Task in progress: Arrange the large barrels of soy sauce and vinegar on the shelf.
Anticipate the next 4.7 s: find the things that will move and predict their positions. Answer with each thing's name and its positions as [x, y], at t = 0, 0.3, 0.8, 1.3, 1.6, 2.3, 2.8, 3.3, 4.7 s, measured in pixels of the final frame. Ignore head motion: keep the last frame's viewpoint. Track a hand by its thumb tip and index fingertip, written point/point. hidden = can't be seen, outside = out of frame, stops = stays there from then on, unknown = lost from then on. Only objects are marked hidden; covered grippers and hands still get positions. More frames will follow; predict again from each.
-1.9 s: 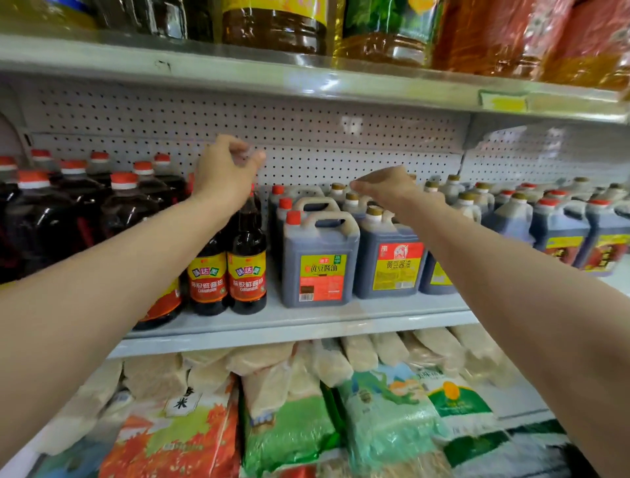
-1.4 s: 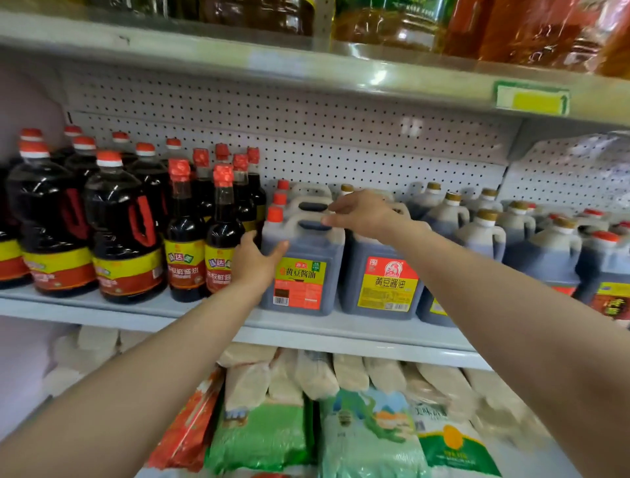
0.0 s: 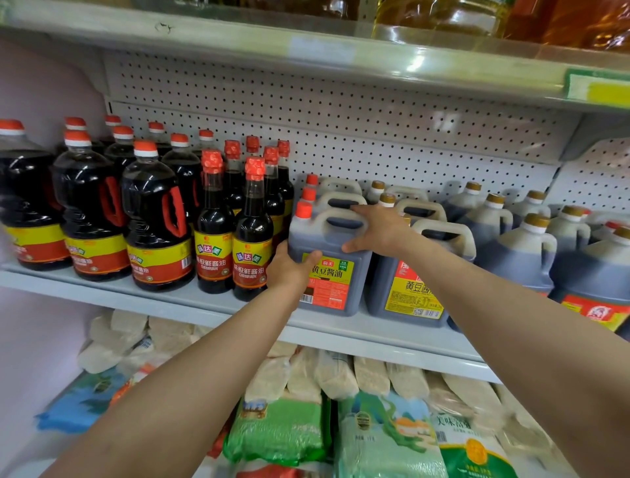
left hand: [317, 250]/[296, 241] [317, 249]/[296, 242] [323, 290]/[295, 271] [328, 289]/[295, 271] [328, 287]/[294, 270] [328, 288]/[293, 268] [327, 288]/[297, 271] [324, 289]/[295, 270] [402, 294]/[382, 280]
right hand: [342, 247]/[355, 204] [341, 247]/[355, 203] [342, 184]/[357, 180] [334, 196]/[342, 197] [335, 195]/[348, 201] [335, 197]/[344, 199] [331, 194]/[340, 198] [324, 241]/[336, 209] [425, 233]/[431, 217]

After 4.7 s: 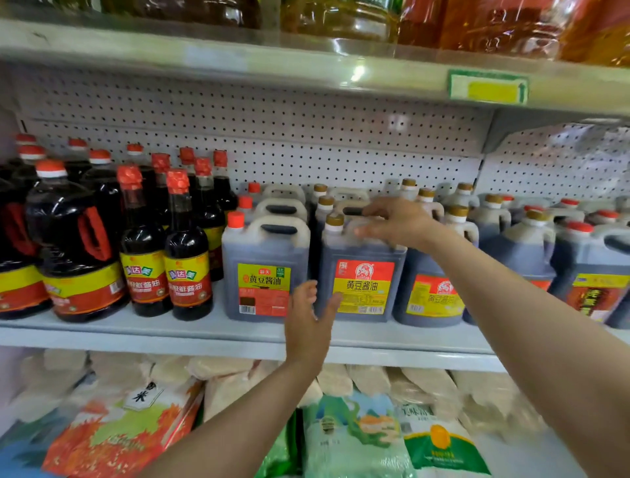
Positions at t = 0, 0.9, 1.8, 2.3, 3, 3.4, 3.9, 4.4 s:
left hand: [339, 295]/[321, 283] [350, 274]/[316, 266] [350, 282]/[317, 271] [339, 294]/[316, 280] [341, 305]/[316, 288] [410, 304]/[403, 293] [425, 300]/[401, 287] [422, 297]/[399, 288]
right hand: [356, 232]/[364, 215] [356, 256]/[358, 214] [356, 254]/[357, 213] [354, 238]/[364, 215] [368, 228]/[381, 201] [470, 255]/[486, 258] [458, 307]/[461, 304] [456, 306]/[463, 314]

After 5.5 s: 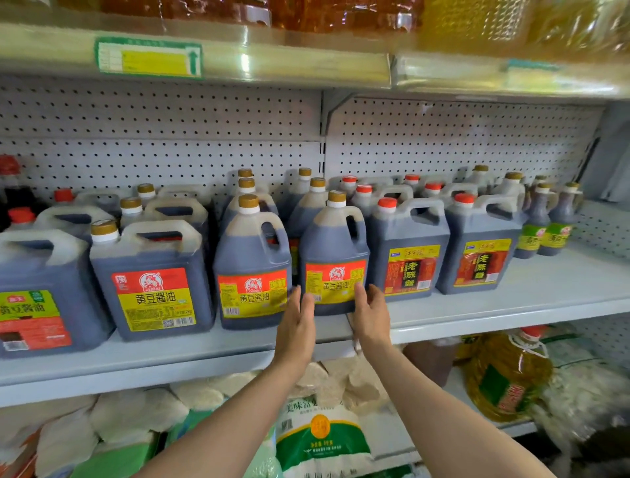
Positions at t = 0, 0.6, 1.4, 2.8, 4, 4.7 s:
left hand: [308, 291]/[300, 280] [315, 289]/[299, 278] [316, 291]/[297, 280] [297, 185]/[298, 207] [309, 184]/[311, 209] [325, 237]/[302, 230]
right hand: [358, 283]/[368, 284] [354, 284]/[353, 283] [351, 287]/[354, 284] [312, 187]/[321, 197] [326, 165]/[331, 185] [368, 232]/[375, 264]

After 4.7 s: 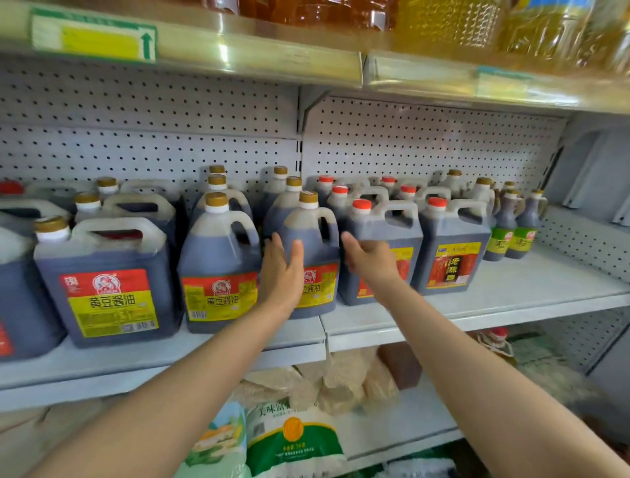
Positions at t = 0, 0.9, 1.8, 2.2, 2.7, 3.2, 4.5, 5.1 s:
left hand: [296, 239]/[273, 231] [282, 297]/[272, 294] [196, 311]/[182, 304] [189, 313]/[179, 309] [81, 396]/[87, 379] outside outside [84, 339]/[61, 312]
right hand: [342, 234]/[348, 267] [330, 292]/[333, 300] [253, 304]/[265, 296] [252, 307]/[264, 300] [202, 401]/[210, 406] outside outside/[104, 475] [137, 308]/[171, 311]

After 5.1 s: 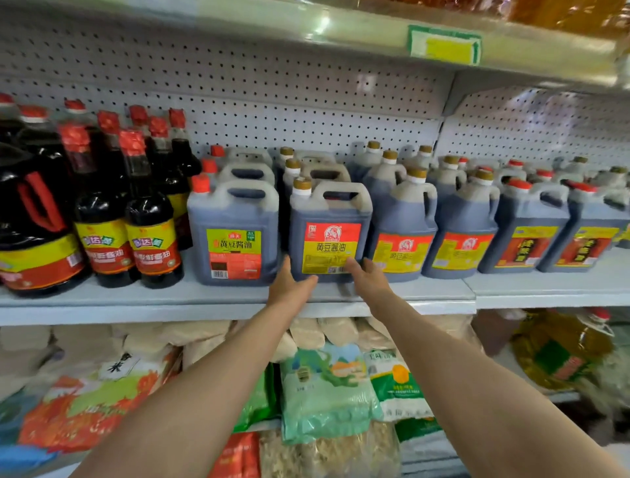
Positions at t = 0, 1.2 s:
left hand: [315, 273]/[284, 253] [234, 267]/[195, 262]
right hand: [346, 255]/[354, 261] [270, 275]/[279, 264]

